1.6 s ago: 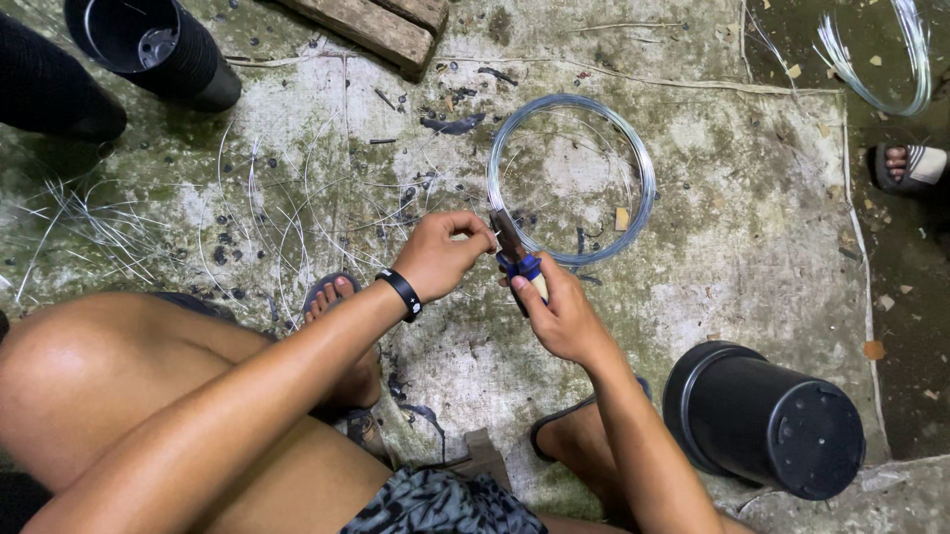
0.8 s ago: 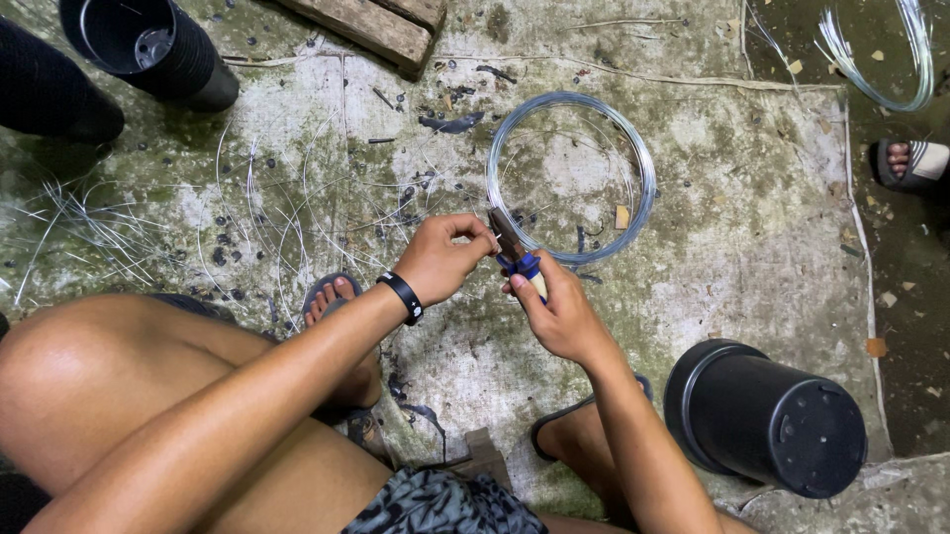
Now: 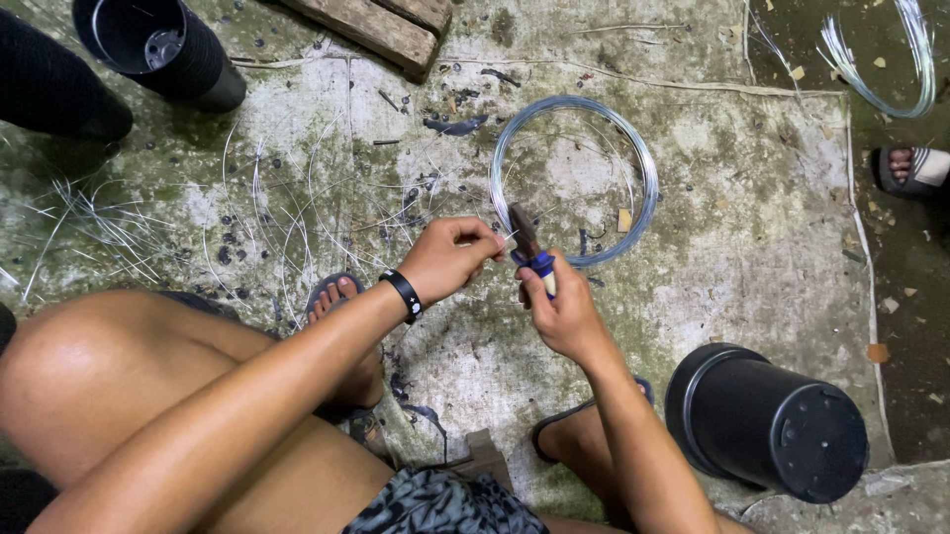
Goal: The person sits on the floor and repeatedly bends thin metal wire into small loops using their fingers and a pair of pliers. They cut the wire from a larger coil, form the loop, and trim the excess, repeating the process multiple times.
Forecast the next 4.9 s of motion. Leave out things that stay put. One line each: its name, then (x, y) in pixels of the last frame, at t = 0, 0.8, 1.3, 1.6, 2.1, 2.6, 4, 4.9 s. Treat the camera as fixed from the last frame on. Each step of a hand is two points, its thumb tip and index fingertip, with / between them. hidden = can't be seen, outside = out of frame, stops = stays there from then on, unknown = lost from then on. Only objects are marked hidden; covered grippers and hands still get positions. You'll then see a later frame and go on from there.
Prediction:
blue-handled pliers: (531, 254) (577, 240) (574, 248) (541, 252) (514, 281) (505, 280) (495, 372) (495, 372)
thin cut wire strands: (509, 237) (538, 234) (534, 242) (511, 240) (501, 251) (491, 252) (502, 223) (483, 286)
left hand: (500, 242)/(498, 255) (459, 229)/(456, 232) (361, 206)/(345, 200) (463, 232)/(461, 230) (510, 239)/(510, 248) (501, 245)/(502, 253) (504, 222)/(498, 229) (487, 290)/(452, 286)
right hand: (522, 272)/(529, 277) (569, 254)/(559, 249) (565, 259)/(557, 260) (534, 269)/(532, 271) (505, 296)/(520, 292) (498, 295)/(506, 296) (534, 313)/(546, 311) (530, 290)/(532, 289)

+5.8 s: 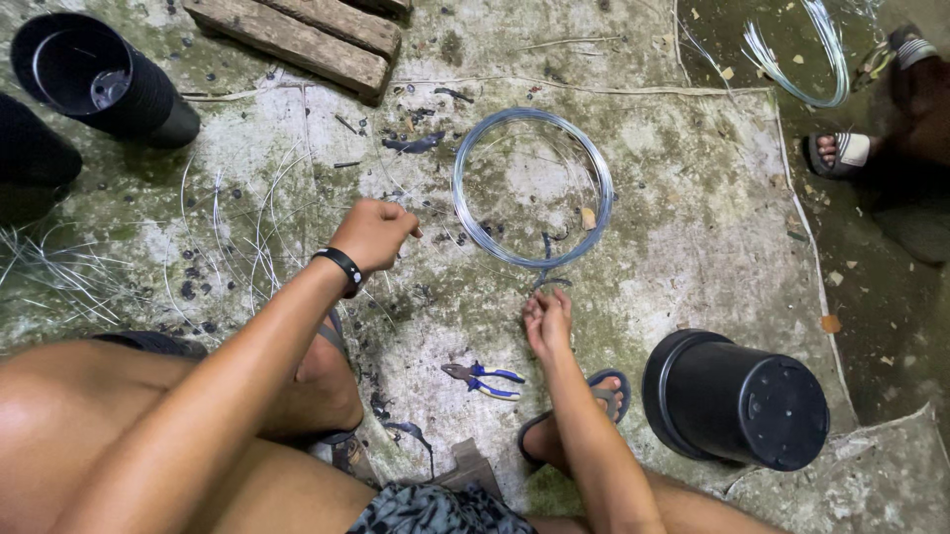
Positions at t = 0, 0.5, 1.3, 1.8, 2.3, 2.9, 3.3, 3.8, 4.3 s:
thin cut wire strands: (414, 231) (404, 212) (395, 210) (432, 199) (450, 239) (435, 224) (416, 208) (400, 202) (442, 228)
left hand: (412, 221)/(416, 236) (389, 193)/(393, 213) (362, 152)/(381, 176) (340, 157)/(360, 165) (447, 258)/(441, 257) (434, 250)/(432, 250) (411, 208)/(411, 209) (384, 169)/(388, 171) (445, 252)/(445, 244)
right hand: (543, 296)/(553, 287) (518, 300)/(513, 288) (429, 293)/(410, 284) (450, 281)/(434, 279) (465, 264)/(452, 263) (446, 274)/(431, 271) (435, 279)/(419, 270) (427, 285)/(413, 280) (452, 272)/(438, 272)

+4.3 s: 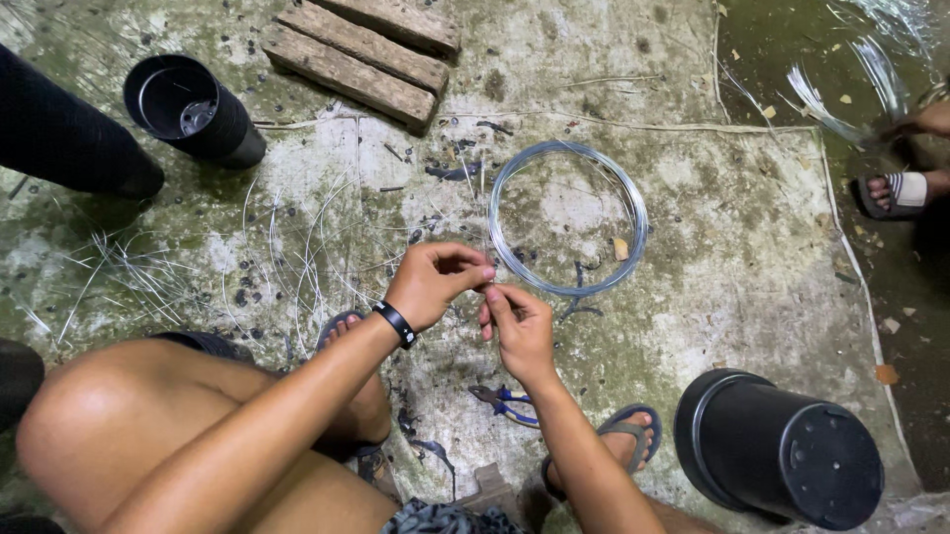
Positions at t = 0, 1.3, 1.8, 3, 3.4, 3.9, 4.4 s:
thin cut wire strands: (485, 252) (478, 247) (476, 243) (466, 242) stops
left hand: (486, 274)/(487, 267) (486, 268)/(487, 262) (483, 262)/(487, 256) (459, 237)/(463, 231) (464, 242)/(468, 234) stops
right hand: (491, 293)/(479, 293) (507, 286)/(499, 302) (504, 290)/(489, 305) (515, 298)/(508, 289) (510, 304)/(507, 298) stops

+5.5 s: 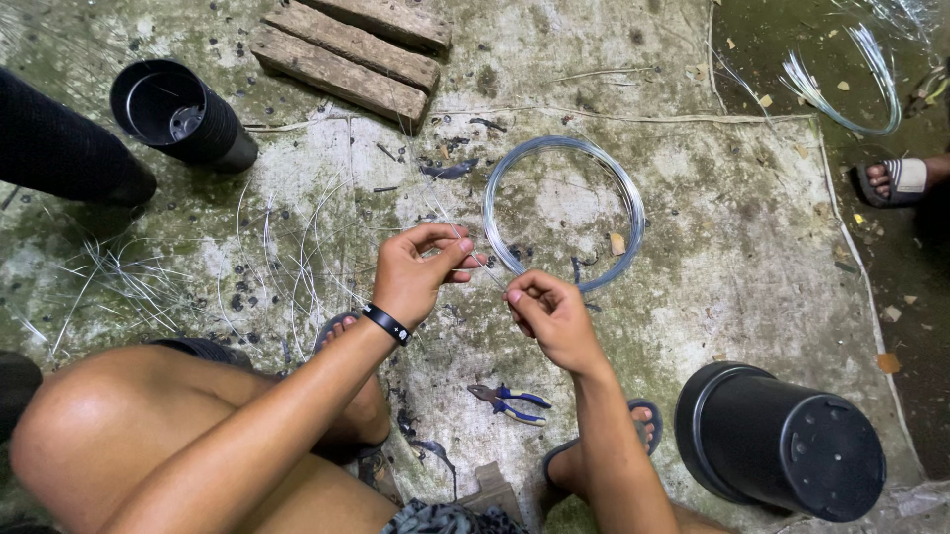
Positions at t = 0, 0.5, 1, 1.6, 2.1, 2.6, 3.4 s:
thin cut wire strands: (466, 249) (470, 252) (471, 256) (471, 257) (469, 260) (486, 280) (525, 322)
left hand: (464, 244)/(465, 235) (480, 265)/(482, 254) (487, 273)/(484, 261) (486, 274)/(487, 265) (482, 274)/(480, 265) (494, 299)/(481, 300) (517, 336)/(516, 338)
right hand: (511, 294)/(507, 300) (512, 290)/(513, 295) (515, 288)/(502, 290) (515, 296)/(506, 295) (506, 294)/(502, 289) (524, 297)/(522, 299) (537, 333)/(532, 325)

